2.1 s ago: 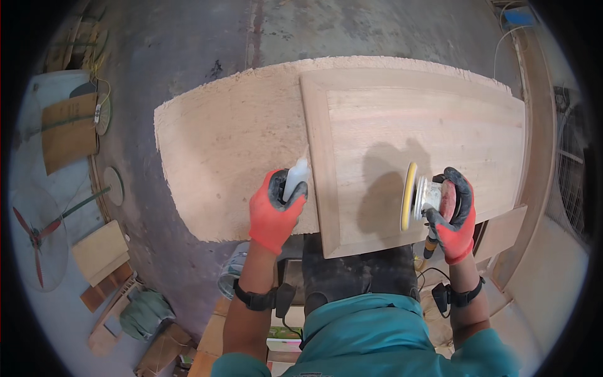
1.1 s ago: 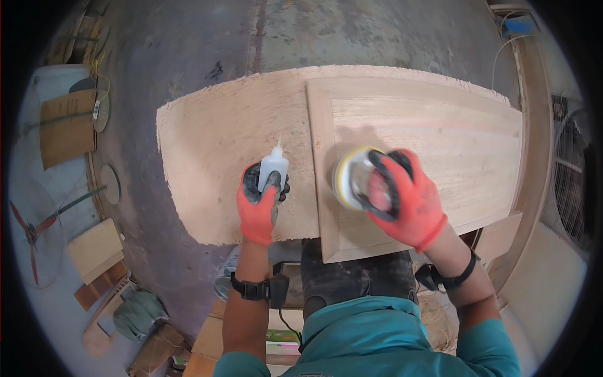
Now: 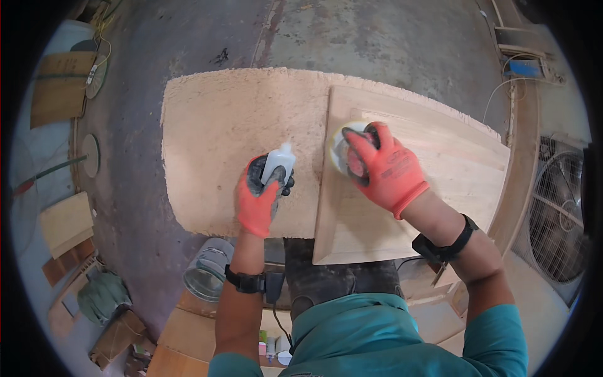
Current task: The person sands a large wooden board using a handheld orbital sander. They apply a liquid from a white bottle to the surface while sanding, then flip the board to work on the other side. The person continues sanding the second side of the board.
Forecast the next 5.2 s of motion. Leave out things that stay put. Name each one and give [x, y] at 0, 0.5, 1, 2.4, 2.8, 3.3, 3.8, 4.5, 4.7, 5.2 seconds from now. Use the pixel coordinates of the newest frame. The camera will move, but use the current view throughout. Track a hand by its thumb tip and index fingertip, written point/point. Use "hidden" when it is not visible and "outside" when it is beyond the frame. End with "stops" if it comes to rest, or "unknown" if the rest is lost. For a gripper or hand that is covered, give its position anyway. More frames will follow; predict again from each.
white squeeze bottle with nozzle: [279, 164] [276, 161] [280, 161] [272, 163] [274, 164] [275, 166] [327, 132] [326, 120] [296, 136] [259, 156]
orbital sander with yellow pad: [353, 152] [324, 135] [367, 156] [339, 222] [344, 114] [441, 129] [440, 172] [395, 172] [377, 127] [350, 146]
left hand: [279, 177]/[274, 158] [277, 174]/[271, 154] [282, 174]/[275, 154] [268, 172]/[268, 158] [272, 173]/[270, 158] [270, 170]/[273, 159] [328, 145]/[324, 129] [328, 135]/[323, 121] [294, 149]/[290, 134] [254, 159]/[259, 156]
right hand: [361, 172]/[351, 133] [340, 146]/[324, 125] [374, 172]/[365, 136] [345, 245]/[324, 237] [352, 129]/[350, 88] [441, 135]/[458, 110] [439, 186]/[460, 160] [398, 198]/[413, 156] [381, 153]/[391, 106] [358, 170]/[352, 127]

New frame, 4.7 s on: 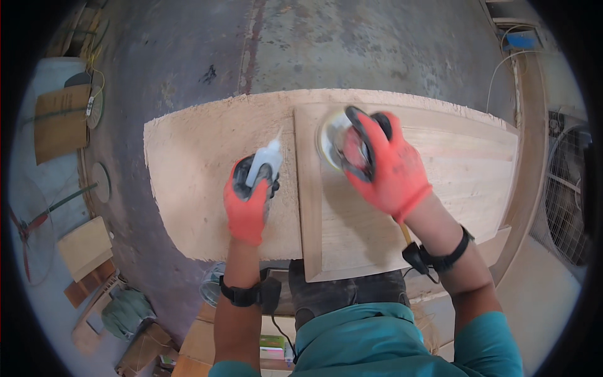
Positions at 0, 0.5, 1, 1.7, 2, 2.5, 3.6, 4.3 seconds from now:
white squeeze bottle with nozzle: [266, 163] [234, 187] [232, 190] [229, 171] [230, 170] [229, 165] [221, 171] [221, 180]
orbital sander with yellow pad: [346, 143] [320, 168] [349, 207] [366, 256] [378, 261] [362, 264] hidden [534, 252]
left hand: [265, 178]/[259, 161] [228, 192]/[235, 186] [227, 193]/[235, 186] [223, 178]/[229, 167] [227, 176]/[231, 164] [222, 173]/[227, 159] [216, 174]/[222, 159] [215, 179]/[223, 167]
right hand: [356, 171]/[359, 118] [333, 191]/[318, 148] [357, 227]/[353, 196] [366, 268]/[375, 243] [378, 269]/[391, 248] [363, 274]/[375, 252] unknown

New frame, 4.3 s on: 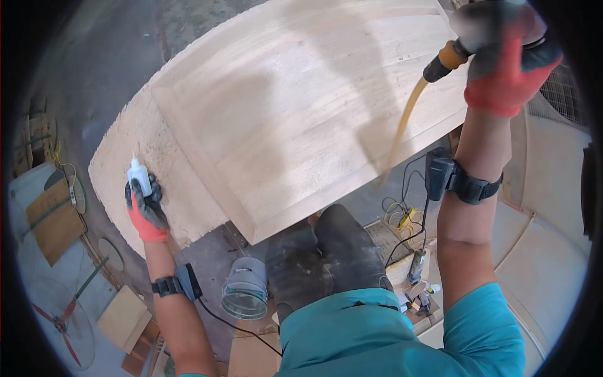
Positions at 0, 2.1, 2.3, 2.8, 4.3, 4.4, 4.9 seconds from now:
white squeeze bottle with nozzle: [139, 179] [164, 138] [194, 102] [203, 97] [210, 81] [212, 80] [197, 86]
orbital sander with yellow pad: [495, 24] hidden hidden hidden [495, 53] [508, 63] [491, 125]
left hand: [131, 179]/[139, 170] [164, 139]/[162, 125] [196, 104]/[194, 91] [204, 89]/[213, 89] [208, 71]/[223, 74] [211, 68]/[225, 72] [197, 77]/[211, 78]

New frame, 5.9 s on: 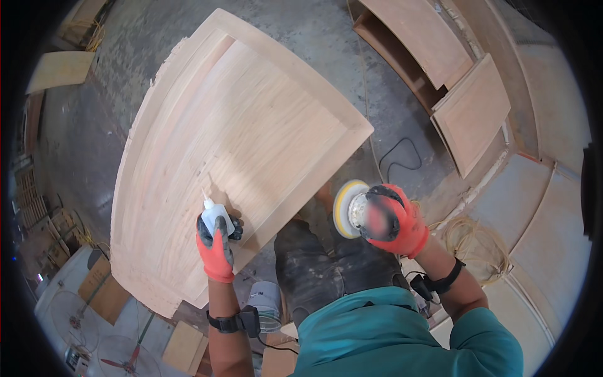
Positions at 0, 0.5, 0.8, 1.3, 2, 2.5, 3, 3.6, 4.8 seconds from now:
white squeeze bottle with nozzle: [217, 217] [243, 209] [258, 204] [284, 190] [259, 201] [252, 200] [183, 218] [176, 225] [176, 227]
orbital sander with yellow pad: [362, 211] [367, 204] [362, 207] [364, 208] [359, 209] [355, 211] [278, 176] [285, 185] [243, 177]
left hand: [219, 217]/[221, 209] [247, 222]/[237, 205] [266, 216]/[254, 198] [290, 203]/[278, 188] [263, 212]/[253, 200] [259, 211]/[247, 197] [176, 219]/[185, 212] [169, 227]/[179, 217] [170, 228]/[179, 219]
right hand: [369, 235]/[376, 199] [375, 223]/[384, 188] [373, 227]/[380, 190] [372, 229]/[380, 192] [370, 228]/[377, 191] [366, 231]/[372, 193] [297, 202]/[272, 166] [299, 215]/[277, 178] [255, 207]/[235, 168]

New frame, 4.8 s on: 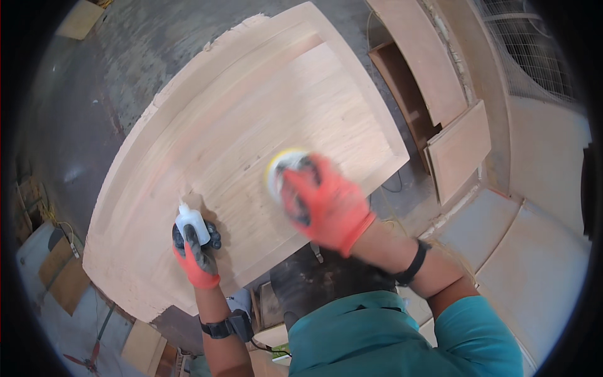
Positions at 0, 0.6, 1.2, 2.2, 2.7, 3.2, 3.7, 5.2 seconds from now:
white squeeze bottle with nozzle: [191, 224] [192, 226] [198, 216] [338, 136] [340, 135] [333, 139] [293, 143] [297, 154]
orbital sander with yellow pad: [293, 181] [350, 165] [361, 112] [407, 189] [409, 182] [405, 159] [381, 122] [386, 136]
left hand: [184, 226]/[194, 215] [185, 227]/[193, 217] [193, 215]/[201, 206] [344, 149]/[331, 131] [352, 147]/[332, 135] [341, 152]/[325, 137] [293, 147]/[290, 139] [299, 164]/[293, 149]
right hand: [297, 213]/[288, 171] [350, 193]/[357, 149] [365, 140]/[372, 95] [420, 214]/[420, 173] [421, 207]/[424, 162] [412, 189]/[413, 148] [391, 146]/[379, 107] [396, 161]/[383, 130]

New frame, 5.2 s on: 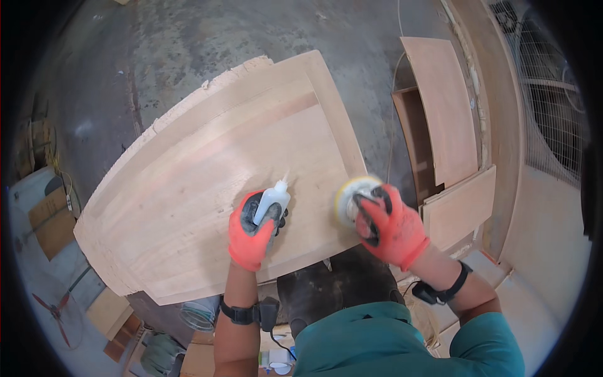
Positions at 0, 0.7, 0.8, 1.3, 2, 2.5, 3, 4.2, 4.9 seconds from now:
white squeeze bottle with nozzle: [272, 203] [274, 204] [275, 205] [273, 205] [179, 218] [170, 218] [159, 228] [124, 272] [123, 262]
orbital sander with yellow pad: [362, 206] [329, 146] [339, 174] [279, 98] [355, 156] [329, 242] [364, 200] [178, 280] [214, 192]
left hand: [272, 213]/[271, 196] [276, 214]/[274, 198] [277, 214]/[275, 199] [274, 214]/[274, 198] [171, 217]/[182, 206] [163, 220]/[174, 210] [149, 234]/[155, 226] [120, 276]/[124, 266] [118, 264]/[122, 255]
right hand: [366, 231]/[359, 201] [339, 174]/[330, 125] [346, 201]/[336, 157] [289, 126]/[280, 77] [355, 178]/[372, 132] [327, 266]/[339, 233] [356, 214]/[369, 185] [188, 292]/[170, 269] [210, 198]/[216, 162]

